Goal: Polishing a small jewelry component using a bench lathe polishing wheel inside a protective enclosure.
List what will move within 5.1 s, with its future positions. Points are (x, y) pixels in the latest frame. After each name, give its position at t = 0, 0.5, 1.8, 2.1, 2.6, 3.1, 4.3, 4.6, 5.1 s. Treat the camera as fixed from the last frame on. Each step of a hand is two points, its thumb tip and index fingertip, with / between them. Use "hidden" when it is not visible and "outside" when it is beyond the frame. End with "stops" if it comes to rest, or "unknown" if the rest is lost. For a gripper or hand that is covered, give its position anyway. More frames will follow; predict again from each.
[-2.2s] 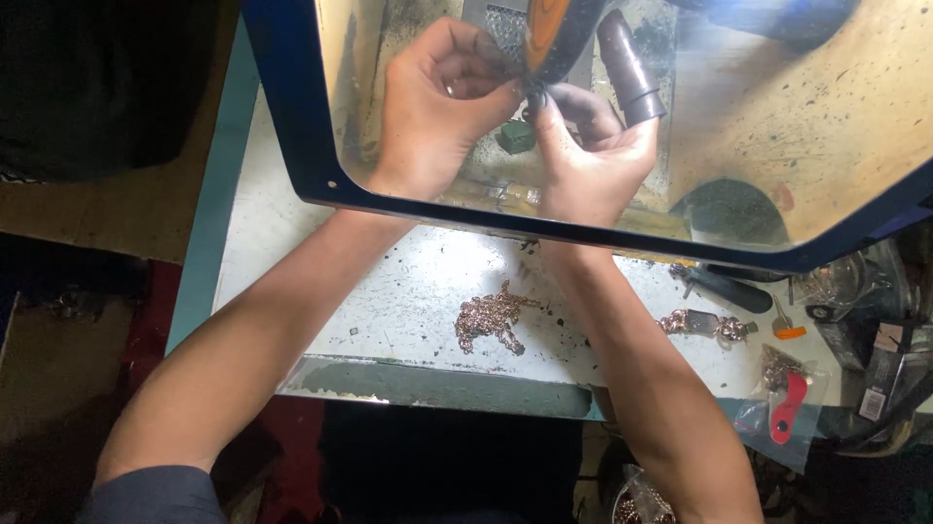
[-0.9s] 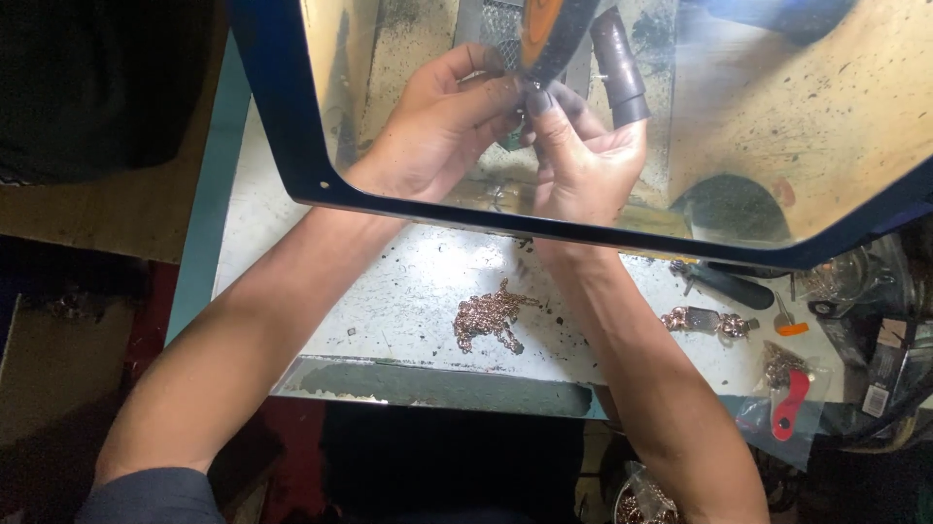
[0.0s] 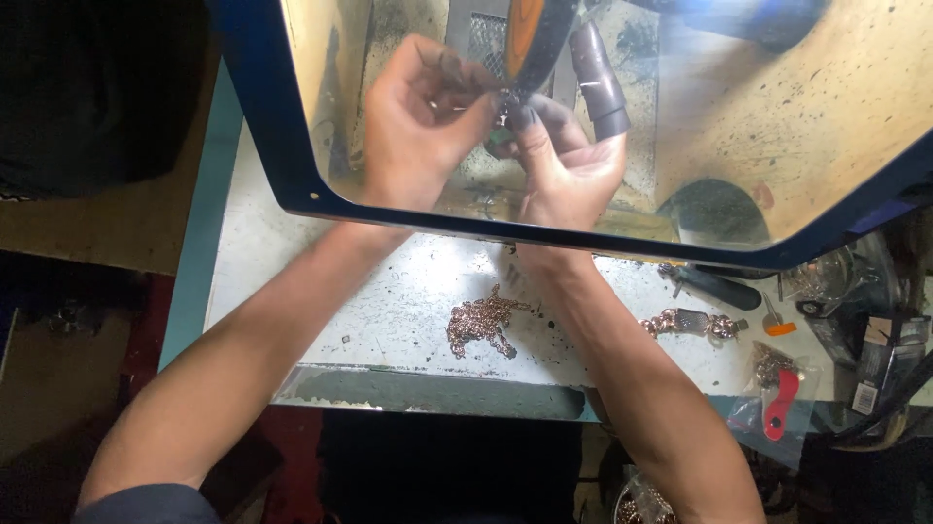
small silver ring: (506, 111) (527, 117) (512, 94) (514, 100) (525, 113) (514, 111) (519, 112) (511, 103) (511, 102)
left hand: (503, 99)/(472, 79) (527, 125)/(494, 115) (508, 91)/(464, 59) (508, 100)/(483, 34) (519, 105)/(510, 91) (502, 102)/(491, 96) (512, 113)/(502, 97) (501, 92)/(498, 80) (499, 90)/(497, 77)
right hand: (514, 111)/(593, 54) (536, 115)/(654, 51) (509, 95)/(584, 51) (507, 112)/(633, 41) (526, 117)/(652, 48) (506, 111)/(623, 39) (521, 114)/(605, 64) (521, 103)/(598, 56) (516, 96)/(588, 48)

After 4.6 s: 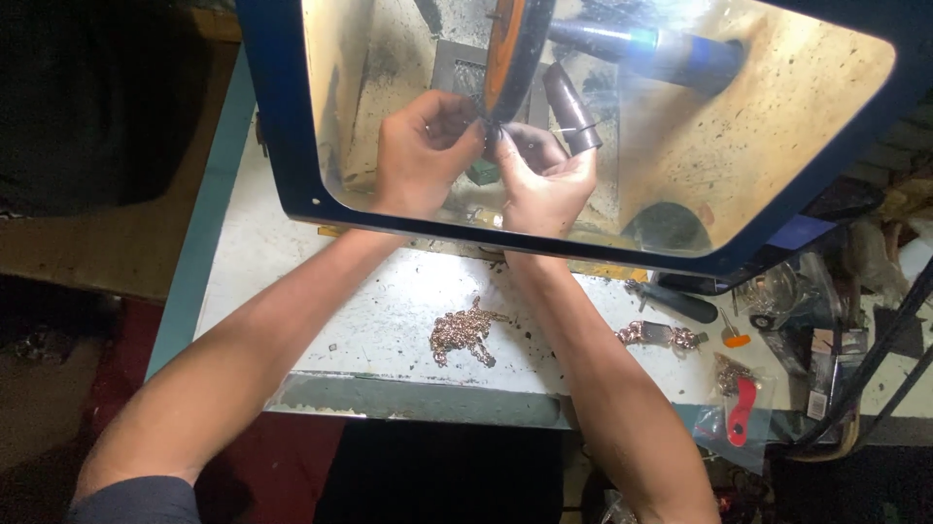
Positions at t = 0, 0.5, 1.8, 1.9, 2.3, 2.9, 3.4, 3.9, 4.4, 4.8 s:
left hand: (481, 125)/(479, 115) (480, 123)/(478, 112) (488, 121)/(449, 91) (486, 123)/(448, 91) (477, 138)/(468, 115) (491, 127)/(456, 80) (483, 126)/(474, 111) (485, 129)/(482, 114) (483, 129)/(479, 116) (492, 131)/(464, 106)
right hand: (498, 133)/(563, 97) (493, 127)/(555, 90) (489, 128)/(545, 90) (488, 129)/(547, 89) (492, 148)/(543, 126) (494, 129)/(554, 95) (497, 142)/(585, 88) (480, 131)/(548, 103) (489, 136)/(568, 93) (484, 140)/(569, 75)

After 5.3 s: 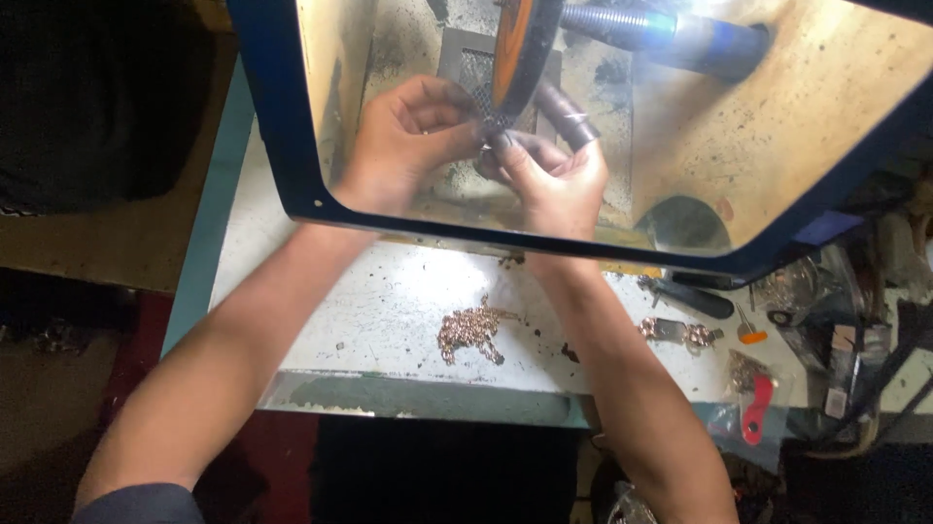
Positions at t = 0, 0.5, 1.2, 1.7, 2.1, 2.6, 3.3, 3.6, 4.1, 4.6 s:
small silver ring: (490, 141) (476, 302) (513, 399) (550, 427) (519, 422) (479, 399) (443, 425) (461, 448) (493, 397) (475, 421)
left hand: (488, 139)/(471, 107) (466, 127)/(481, 124) (449, 107)/(478, 120) (449, 112)/(476, 115) (455, 121)/(478, 114) (455, 122)/(477, 114) (449, 113)/(475, 114) (451, 113)/(476, 113) (483, 211)/(503, 185) (462, 423)/(449, 388)
right hand: (494, 134)/(543, 87) (473, 309)/(519, 245) (505, 419)/(559, 314) (565, 438)/(589, 314) (505, 430)/(614, 391) (473, 405)/(628, 334) (433, 435)/(527, 345) (469, 450)/(524, 354) (486, 410)/(540, 326) (468, 435)/(545, 351)

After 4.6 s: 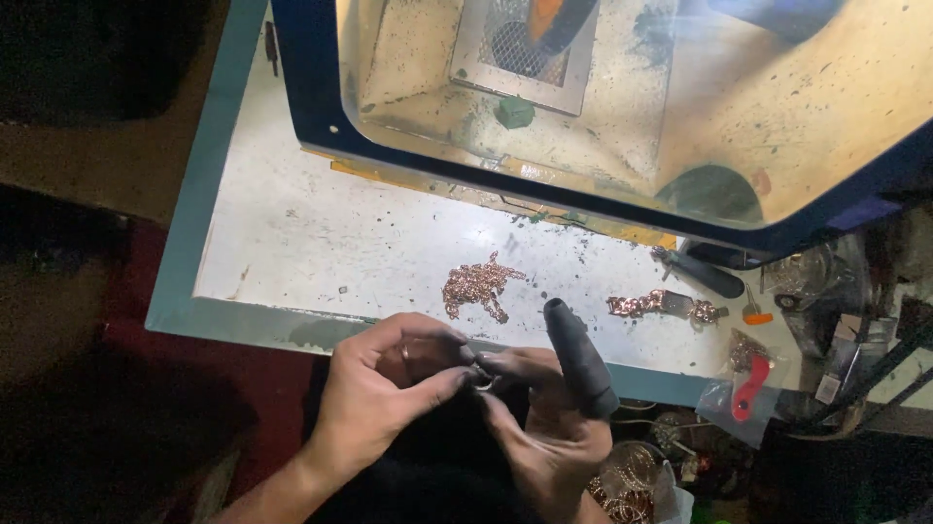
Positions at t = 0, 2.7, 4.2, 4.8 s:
small silver ring: (484, 377) (441, 451) (448, 444) (495, 309)
left hand: (470, 377)/(460, 343) outside/(542, 522) outside (483, 324)/(487, 294)

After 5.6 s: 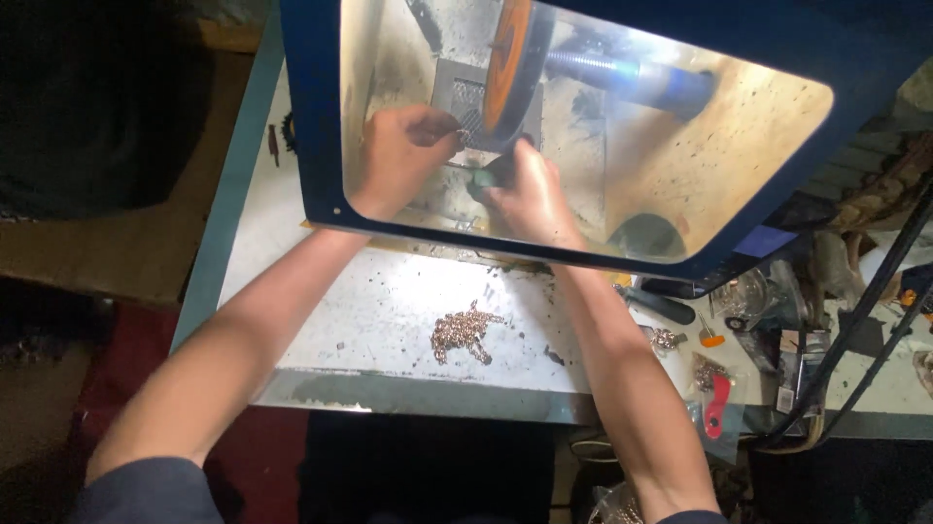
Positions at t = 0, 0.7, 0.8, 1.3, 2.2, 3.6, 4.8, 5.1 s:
small silver ring: (464, 137) (456, 137) (459, 139) (483, 150) (484, 140) (484, 143) stops
green polishing compound lump: (483, 179) (521, 141) (507, 168) (499, 178) (487, 194) stops
left hand: (459, 139)/(459, 119) (456, 140)/(452, 117) (457, 142)/(456, 120) (480, 152)/(477, 136) (478, 139)/(476, 131) (489, 140)/(451, 108) (481, 147)/(454, 95) (485, 151)/(455, 93)
right hand: (475, 198)/(488, 160) (490, 142)/(561, 99) (485, 179)/(536, 144) (476, 156)/(533, 119) (483, 141)/(544, 110) (484, 144)/(541, 115) (484, 155)/(550, 106) (492, 160)/(553, 110)

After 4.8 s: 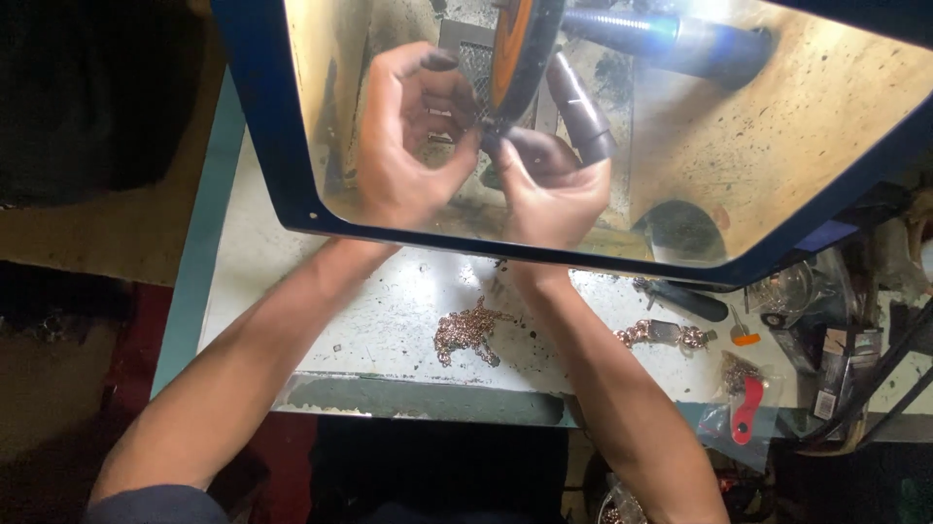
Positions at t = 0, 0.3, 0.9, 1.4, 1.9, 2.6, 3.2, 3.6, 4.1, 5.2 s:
left hand: (483, 125)/(448, 62) (487, 129)/(449, 59) (476, 122)/(441, 55) (481, 138)/(470, 56) (487, 129)/(455, 43) (481, 133)/(473, 73) (485, 123)/(462, 76) (480, 137)/(473, 71) (483, 132)/(465, 67) (491, 120)/(484, 114)
right hand: (487, 134)/(568, 72) (497, 138)/(572, 77) (491, 116)/(557, 85) (490, 126)/(589, 51) (496, 119)/(563, 68) (498, 122)/(569, 66) (501, 113)/(567, 70) (495, 130)/(585, 62) (486, 119)/(565, 72) (496, 125)/(563, 77)

